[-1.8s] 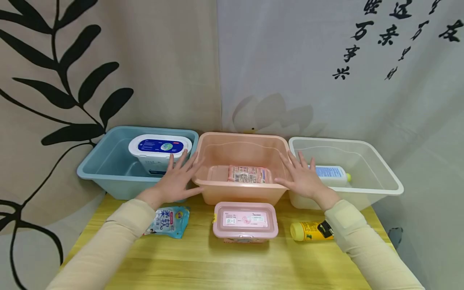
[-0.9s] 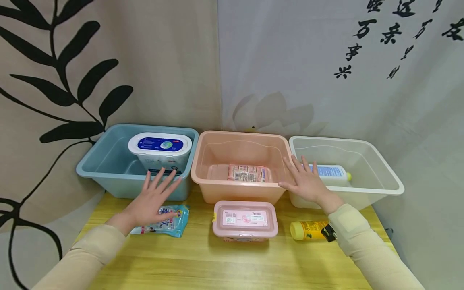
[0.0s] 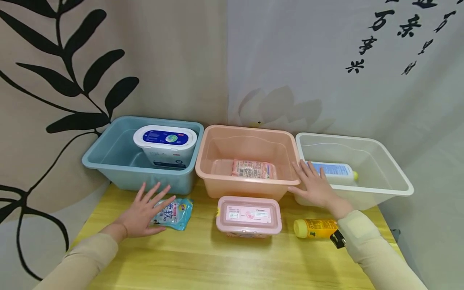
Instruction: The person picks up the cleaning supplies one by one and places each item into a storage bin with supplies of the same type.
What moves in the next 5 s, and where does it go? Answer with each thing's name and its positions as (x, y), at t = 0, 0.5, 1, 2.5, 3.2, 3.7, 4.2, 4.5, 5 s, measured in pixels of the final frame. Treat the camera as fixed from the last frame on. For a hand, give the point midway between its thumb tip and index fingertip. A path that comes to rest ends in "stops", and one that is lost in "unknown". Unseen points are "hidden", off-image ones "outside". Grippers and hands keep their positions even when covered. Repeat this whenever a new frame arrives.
light blue detergent pouch: (170, 213) (170, 213) (170, 213) (170, 216) (175, 215) (179, 213) (183, 205) (185, 200) (192, 194)
left hand: (168, 213) (166, 213) (169, 216) (164, 220) (168, 219) (172, 217) (173, 209) (174, 203) (180, 197)

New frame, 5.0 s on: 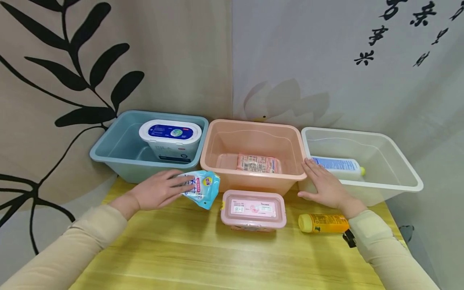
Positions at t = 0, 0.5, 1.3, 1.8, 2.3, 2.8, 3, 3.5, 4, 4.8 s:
light blue detergent pouch: (197, 188) (202, 181) (213, 169) (223, 162) (233, 155) (243, 153) (246, 153) (247, 155) (247, 158) (245, 168)
left hand: (185, 191) (189, 185) (199, 173) (209, 166) (219, 160) (231, 156) (234, 156) (235, 157) (236, 161) (239, 158)

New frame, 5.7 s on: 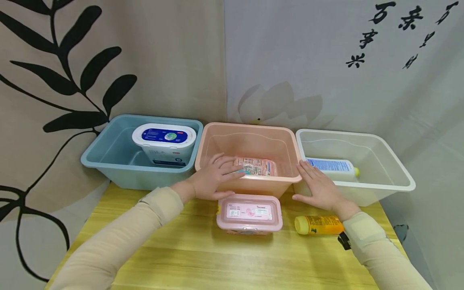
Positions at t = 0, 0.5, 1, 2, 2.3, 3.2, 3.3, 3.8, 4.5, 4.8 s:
pink lidded plastic box: (249, 213) (249, 213) (249, 213) (249, 213) (249, 213) (249, 213) (248, 213) (241, 213) (220, 208) (207, 206)
left hand: (235, 184) (244, 201) (250, 214) (251, 225) (251, 226) (250, 225) (248, 225) (240, 225) (219, 223) (208, 221)

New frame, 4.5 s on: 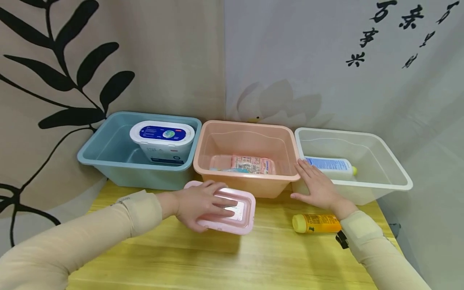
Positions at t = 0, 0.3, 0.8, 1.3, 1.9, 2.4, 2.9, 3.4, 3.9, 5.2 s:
pink lidded plastic box: (219, 207) (205, 205) (190, 199) (173, 180) (149, 145) (150, 143) (153, 143) (154, 145) stops
left hand: (218, 222) (206, 219) (191, 214) (178, 196) (159, 159) (159, 154) (161, 154) (161, 158) (159, 161) (160, 155)

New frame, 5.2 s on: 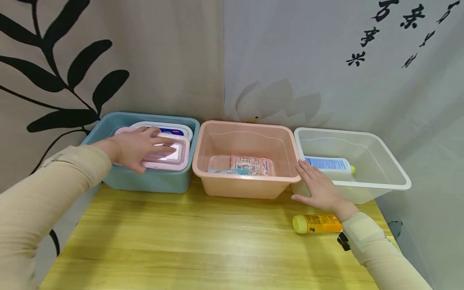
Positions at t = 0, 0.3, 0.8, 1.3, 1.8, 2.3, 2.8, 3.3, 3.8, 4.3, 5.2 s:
left hand: (157, 158) (158, 159) (164, 158) (165, 157) (176, 156) (195, 163) (206, 168) (207, 171) (204, 175) unknown

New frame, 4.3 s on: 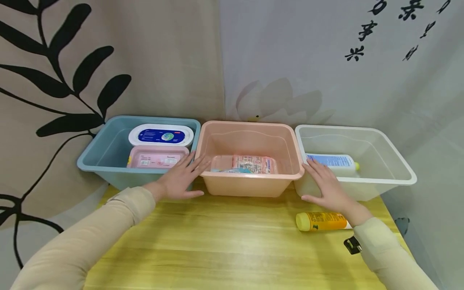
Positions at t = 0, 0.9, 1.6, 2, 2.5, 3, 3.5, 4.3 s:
right hand: (296, 180) (338, 211) (339, 217) (338, 217) (338, 217) (337, 216) (335, 221) (339, 225)

